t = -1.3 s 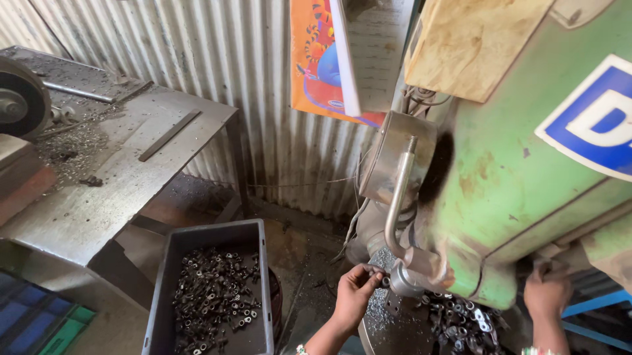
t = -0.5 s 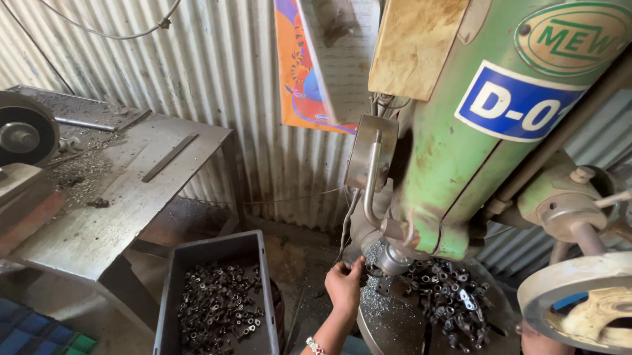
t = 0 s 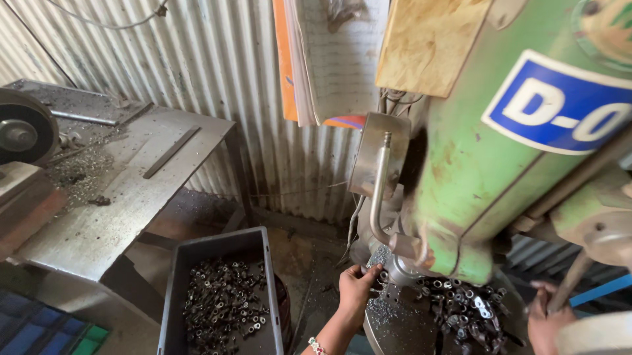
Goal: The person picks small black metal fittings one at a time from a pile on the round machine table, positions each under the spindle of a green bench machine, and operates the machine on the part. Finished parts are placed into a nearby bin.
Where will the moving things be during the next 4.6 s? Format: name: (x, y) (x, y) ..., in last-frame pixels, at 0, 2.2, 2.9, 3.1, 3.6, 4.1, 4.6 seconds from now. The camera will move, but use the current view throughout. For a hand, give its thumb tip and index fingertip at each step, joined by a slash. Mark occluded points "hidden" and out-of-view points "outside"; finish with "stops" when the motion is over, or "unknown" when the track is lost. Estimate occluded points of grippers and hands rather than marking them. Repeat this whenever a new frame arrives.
metal feed lever: (567, 283) hidden (585, 292) (588, 294) (589, 280) (591, 266) (585, 264)
small black metal fitting: hidden (358, 290) (381, 271) (384, 272) (383, 276) (370, 266) (378, 268)
left hand: (380, 265)/(378, 275) (371, 286)/(367, 277) (381, 271)/(384, 266) (382, 274)/(384, 265) (386, 271)/(385, 266) (366, 255)/(364, 262) (372, 255)/(371, 263)
right hand: (537, 275)/(533, 275) (518, 296)/(542, 296) (535, 300)/(555, 304) (541, 297)/(561, 296) (519, 211)/(526, 207) (542, 273)/(539, 271) (542, 280)/(543, 278)

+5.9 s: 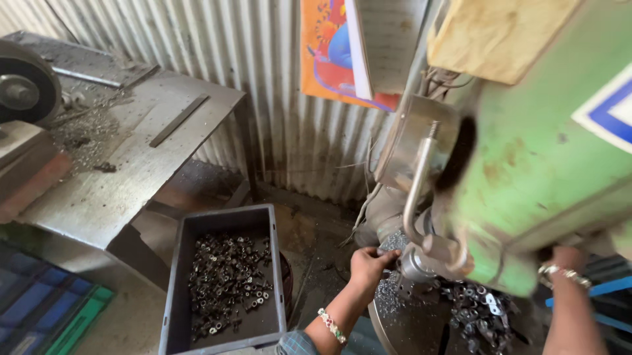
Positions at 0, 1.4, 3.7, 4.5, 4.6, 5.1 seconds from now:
metal feed lever: hidden (583, 276) hidden hidden hidden (580, 292)
small black metal fitting: (395, 258) (380, 313) hidden hidden hidden hidden
left hand: (400, 249)/(396, 257) (362, 292)/(367, 296) outside (485, 331)/(490, 300) (482, 327)/(490, 302) (507, 354)/(509, 341)
right hand: (544, 217)/(554, 218) (539, 287)/(559, 294) (525, 307)/(550, 296) (522, 310)/(541, 304) (526, 310)/(547, 303) (534, 309)/(560, 301)

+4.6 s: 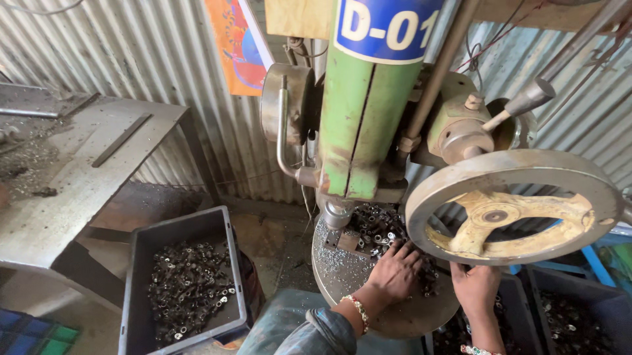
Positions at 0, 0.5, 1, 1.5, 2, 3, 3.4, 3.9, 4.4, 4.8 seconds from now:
metal feed lever: hidden (485, 225) (487, 225) (498, 224) (508, 222) (505, 219) (504, 218) (503, 202) (472, 201) (484, 220)
small black metal fitting: hidden hidden hidden (317, 250) (327, 232) (333, 233) (323, 228) (331, 231) (333, 237) (331, 228)
left hand: (419, 276)/(423, 254) (442, 294)/(444, 284) (448, 315)/(454, 304) (331, 251)/(326, 246) (331, 231)/(331, 229) (336, 227)/(332, 230) (318, 219)/(314, 231) (328, 220)/(321, 239) (335, 222)/(335, 235) (331, 215)/(329, 225)
right hand: (451, 252)/(466, 242) (454, 249)/(473, 237) (455, 248)/(470, 239) (461, 245)/(480, 242) (465, 244)/(486, 239) (448, 160)/(451, 162) (475, 227)/(470, 227) (477, 233)/(476, 227) (460, 191)/(460, 194) (446, 186)/(452, 189)

